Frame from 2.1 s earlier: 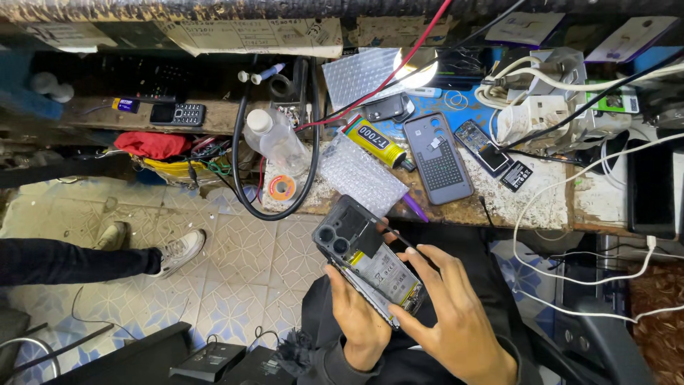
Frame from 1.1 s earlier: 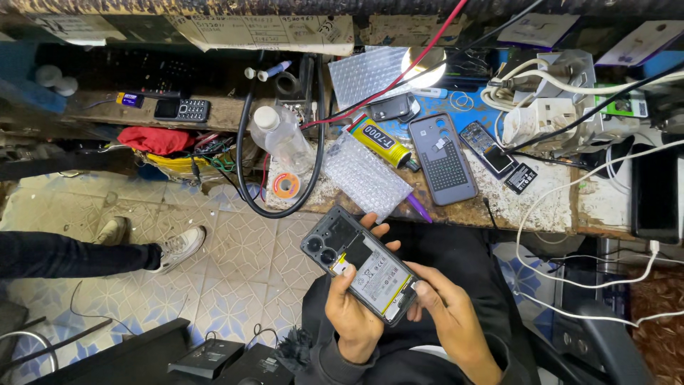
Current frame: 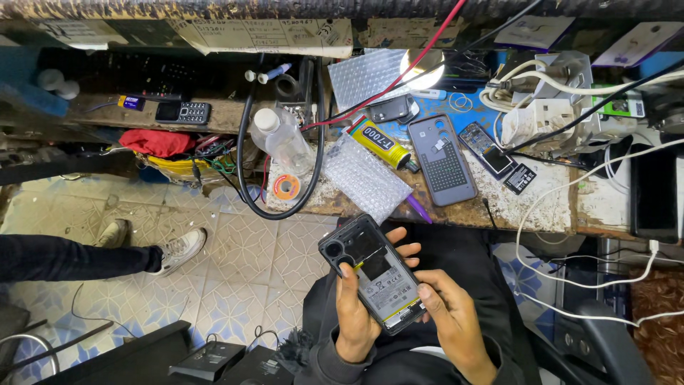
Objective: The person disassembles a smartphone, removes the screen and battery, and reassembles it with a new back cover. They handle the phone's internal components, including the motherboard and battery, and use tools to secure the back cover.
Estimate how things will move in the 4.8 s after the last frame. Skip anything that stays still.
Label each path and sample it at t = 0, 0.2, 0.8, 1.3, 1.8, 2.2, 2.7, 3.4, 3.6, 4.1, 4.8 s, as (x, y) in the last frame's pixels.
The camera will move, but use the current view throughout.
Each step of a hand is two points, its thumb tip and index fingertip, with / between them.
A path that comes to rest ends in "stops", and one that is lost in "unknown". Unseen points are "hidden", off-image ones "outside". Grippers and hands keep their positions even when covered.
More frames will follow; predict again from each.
black smartphone with exposed battery: (372, 274) (372, 274) (397, 285) (436, 300) (427, 314) (424, 315) (389, 270) (384, 269) (383, 268) (371, 266) (372, 269)
left hand: (344, 266)/(394, 236) (339, 263)/(397, 234) (388, 284)/(428, 260) (439, 315)/(462, 308) (440, 308)/(459, 294) (420, 283)/(451, 275) (352, 255)/(410, 234) (344, 258)/(397, 229) (367, 259)/(393, 231) (351, 260)/(374, 225) (360, 261)/(378, 227)
right hand: (423, 287)/(407, 282) (422, 288)/(406, 292) (448, 276)/(431, 254) (450, 289)/(435, 280) (444, 275)/(427, 260) (445, 256)/(436, 246) (386, 321)/(412, 263) (387, 315)/(400, 268) (385, 314)/(399, 265) (429, 289)/(411, 273) (435, 294)/(417, 277)

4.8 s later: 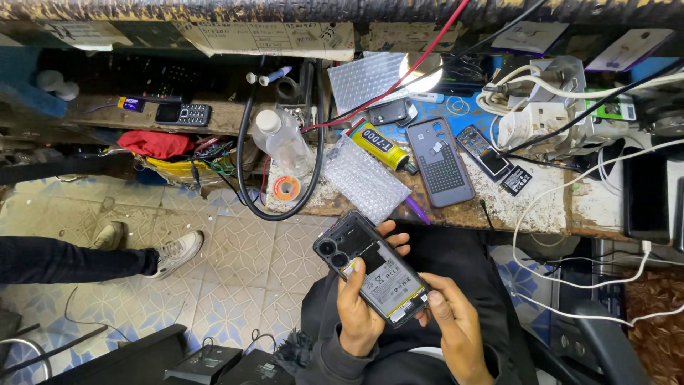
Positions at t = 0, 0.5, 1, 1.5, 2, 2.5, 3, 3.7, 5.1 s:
black smartphone with exposed battery: (372, 268) (367, 271) (369, 271) (371, 272) (372, 271) (374, 272) (377, 267) (378, 265) (418, 296)
left hand: (360, 260)/(378, 227) (368, 263)/(369, 238) (371, 265)/(375, 238) (370, 270)/(375, 231) (369, 268)/(373, 232) (373, 269)/(376, 234) (330, 261)/(374, 220) (331, 260)/(375, 226) (425, 310)/(442, 270)
right hand: (434, 293)/(415, 277) (421, 309)/(423, 292) (433, 305)/(426, 288) (436, 291)/(431, 282) (438, 287)/(430, 279) (438, 287)/(423, 278) (404, 310)/(419, 261) (398, 312)/(398, 272) (429, 290)/(413, 271)

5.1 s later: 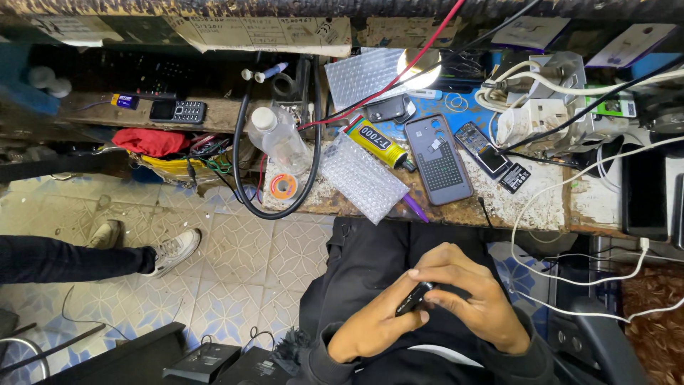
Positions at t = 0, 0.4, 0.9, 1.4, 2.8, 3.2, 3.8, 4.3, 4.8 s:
black smartphone with exposed battery: (418, 298) (419, 299) (422, 309) (413, 315) (394, 288) (377, 276) (365, 271) stops
left hand: (425, 313)/(442, 271) (428, 312)/(434, 299) (428, 326)/(440, 315) (421, 321)/(446, 321) (375, 268)/(399, 259) (348, 259)/(376, 251) (334, 257)/(378, 238) (331, 261)/(371, 232) (329, 263)/(367, 232)
right hand: (429, 293)/(412, 274) (431, 290)/(417, 288) (437, 298)/(425, 295) (442, 276)/(435, 284) (426, 276)/(421, 286) (416, 290)/(410, 295) (418, 293)/(396, 285) (409, 299)/(387, 295) (397, 312)/(380, 305)

